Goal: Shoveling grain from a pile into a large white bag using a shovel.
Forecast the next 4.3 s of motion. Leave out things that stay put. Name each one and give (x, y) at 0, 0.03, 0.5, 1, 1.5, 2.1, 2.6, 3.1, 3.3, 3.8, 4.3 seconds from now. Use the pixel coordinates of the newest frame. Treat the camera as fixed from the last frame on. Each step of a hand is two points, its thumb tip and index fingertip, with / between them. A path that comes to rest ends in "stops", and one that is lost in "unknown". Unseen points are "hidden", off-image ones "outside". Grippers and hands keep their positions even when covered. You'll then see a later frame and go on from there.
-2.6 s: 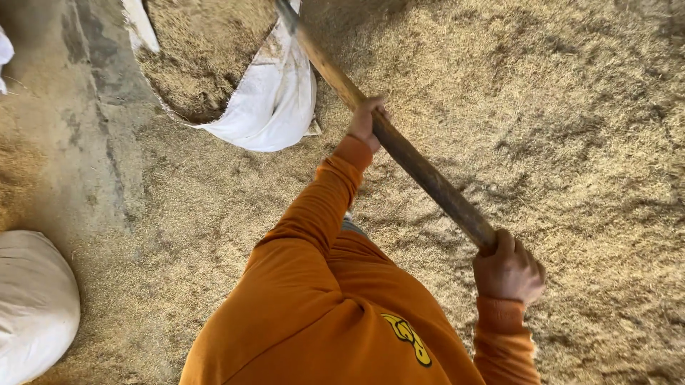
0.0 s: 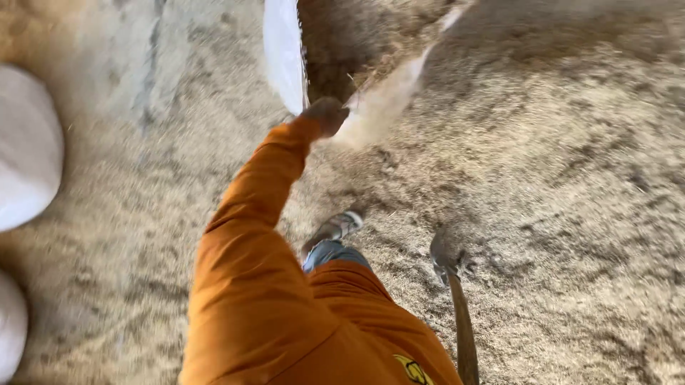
wooden-handled metal shovel: hidden hidden hidden (462, 349) (475, 365) (471, 349) (406, 376) (395, 367) (398, 365) (407, 346) hidden
large open white grain bag: (348, 53) (350, 54) (385, 43) (394, 37) (394, 44) (437, 68) (437, 68) (467, 152) (457, 147) (454, 129) (470, 111)
left hand: (348, 122)/(345, 125) (348, 125)/(346, 128) (365, 116)/(348, 111) (343, 133)/(336, 136) (342, 127)/(343, 130) (362, 123)/(354, 141) (341, 164)/(328, 167) (411, 184)/(386, 190) (407, 181)/(399, 188) (341, 150)/(337, 152) (341, 168)/(344, 167)

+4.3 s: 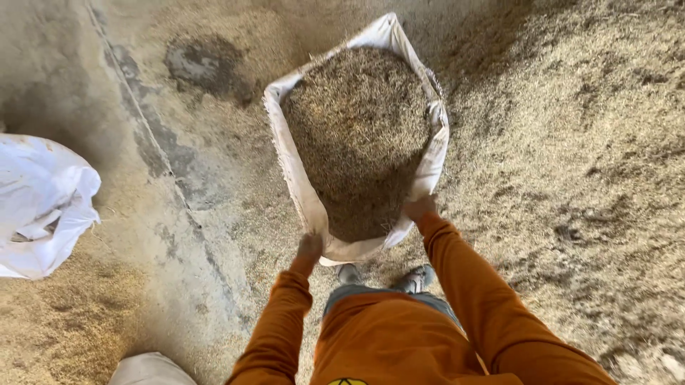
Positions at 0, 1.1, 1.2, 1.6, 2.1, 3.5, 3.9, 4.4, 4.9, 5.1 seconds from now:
wooden-handled metal shovel: hidden hidden hidden hidden hidden outside (557, 361) outside outside outside
large open white grain bag: (356, 139) (335, 122) (335, 115) (336, 116) (341, 121) (389, 229) stops
left hand: (315, 242)/(318, 240) (287, 204)/(285, 217) (281, 184)/(278, 198) (281, 198)/(287, 198) (285, 201)/(286, 211) (461, 322)/(452, 305) (548, 377)/(526, 369) outside outside outside
right hand: (403, 201)/(429, 200) (416, 180)/(408, 187) (418, 168)/(411, 177) (420, 176)/(413, 179) (427, 198)/(418, 208) outside outside outside outside outside

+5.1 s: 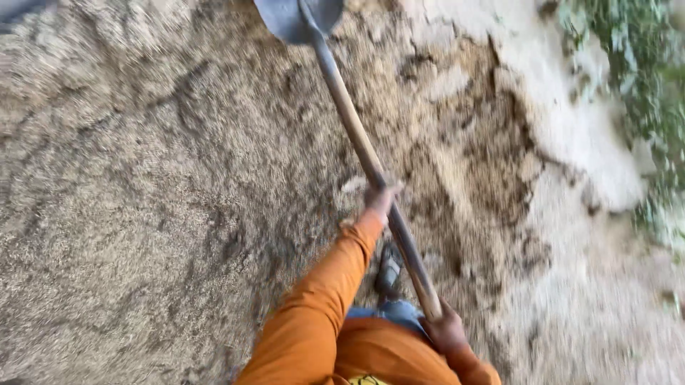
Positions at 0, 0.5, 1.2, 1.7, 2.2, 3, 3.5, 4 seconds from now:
wooden-handled metal shovel: (361, 139) (372, 117) (360, 153) (401, 179) (366, 129) (305, 135) (208, 228) (89, 383)
left hand: (402, 180)/(398, 180) (418, 152)/(414, 158) (420, 193)/(418, 196) (445, 215)/(442, 223) (403, 153)/(397, 161) (351, 146)/(352, 151) (274, 212)/(277, 218) (130, 352)/(133, 351)
right hand: (421, 315)/(437, 299) (459, 295)/(468, 276) (496, 317)/(500, 296) (496, 337)/(507, 317) (445, 273)/(453, 263) (457, 243)/(461, 223) unknown

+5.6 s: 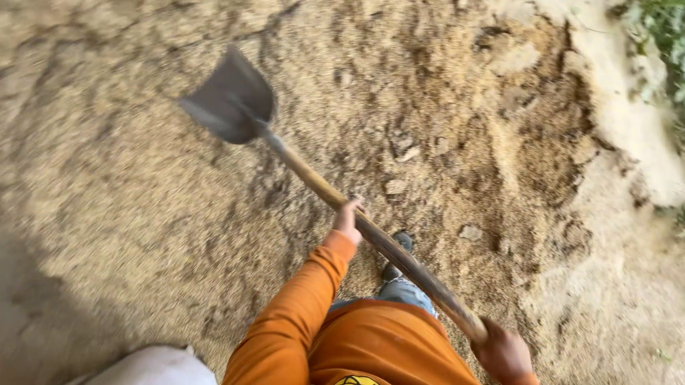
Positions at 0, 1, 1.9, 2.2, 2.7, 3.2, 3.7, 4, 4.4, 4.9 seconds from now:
wooden-handled metal shovel: (326, 192) (336, 104) (338, 108) (356, 112) (376, 116) (336, 162) (259, 234) (195, 368) outside outside
left hand: (359, 196)/(357, 205) (376, 139)/(372, 146) (377, 140)/(373, 147) (392, 144)/(388, 151) (419, 152)/(416, 155) (406, 176)/(405, 181) (354, 225)/(348, 228) (269, 309)/(271, 300) outside outside
right hand: (474, 326)/(480, 307) (391, 253)/(407, 241) (410, 247)/(414, 229) (422, 241)/(426, 228) (457, 242)/(464, 221) (489, 238)/(485, 212) (460, 246)/(447, 221) (429, 284)/(416, 266) (387, 379)/(362, 348) (456, 347)/(458, 315)

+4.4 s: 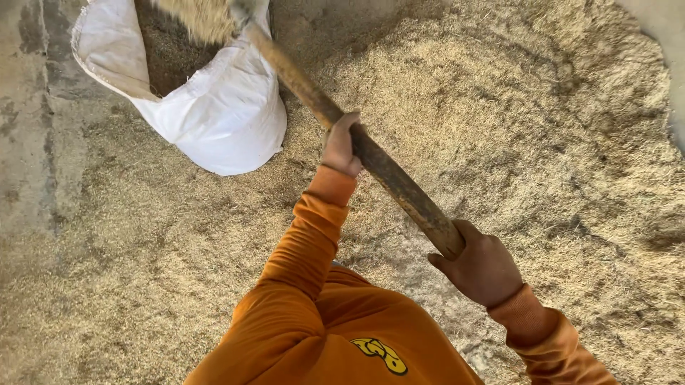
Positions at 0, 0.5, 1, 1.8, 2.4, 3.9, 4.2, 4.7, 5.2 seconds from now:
wooden-handled metal shovel: (319, 105) (363, 148) (453, 140) (434, 339) (489, 302) (411, 149) (364, 103) (321, 72) (395, 130)
left hand: (359, 116)/(358, 118) (392, 153)/(391, 165) (464, 194)/(474, 199) (434, 370)/(427, 366) (476, 334)/(472, 327) (446, 195)/(440, 196) (393, 117)/(388, 121) (341, 94)/(345, 95) (394, 175)/(398, 185)
right hand: (431, 259)/(450, 234) (539, 288)/(557, 287) (510, 378)/(508, 363) outside outside (467, 329)/(477, 315) (483, 248)/(485, 241) (493, 209)/(488, 218) (430, 338)/(434, 331)

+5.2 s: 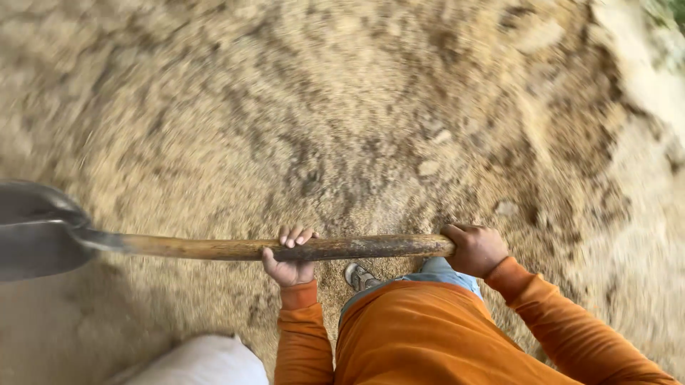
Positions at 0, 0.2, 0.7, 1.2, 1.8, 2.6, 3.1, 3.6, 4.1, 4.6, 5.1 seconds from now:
wooden-handled metal shovel: (214, 249) (312, 206) (429, 199) (446, 240) (463, 159) (462, 139) (407, 153) (333, 191) (226, 220) (187, 277) (182, 259)
left hand: (269, 253)/(282, 244) (347, 213)/(358, 215) (457, 218)/(452, 225) (468, 261)/(462, 263) (489, 192)/(485, 193) (491, 167)/(488, 169) (449, 175)/(445, 180) (386, 189)/(386, 201) (292, 197)/(295, 198) (197, 264)/(219, 253) (238, 251)/(249, 245)
right hand: (448, 243)/(443, 235) (503, 275)/(507, 263) (484, 366)/(493, 359) outside (510, 304)/(522, 295) (534, 263)/(541, 262) (524, 266)/(527, 258) (521, 253)/(513, 239) (440, 203)/(436, 193) (366, 192)/(375, 183) (418, 211)/(413, 204)

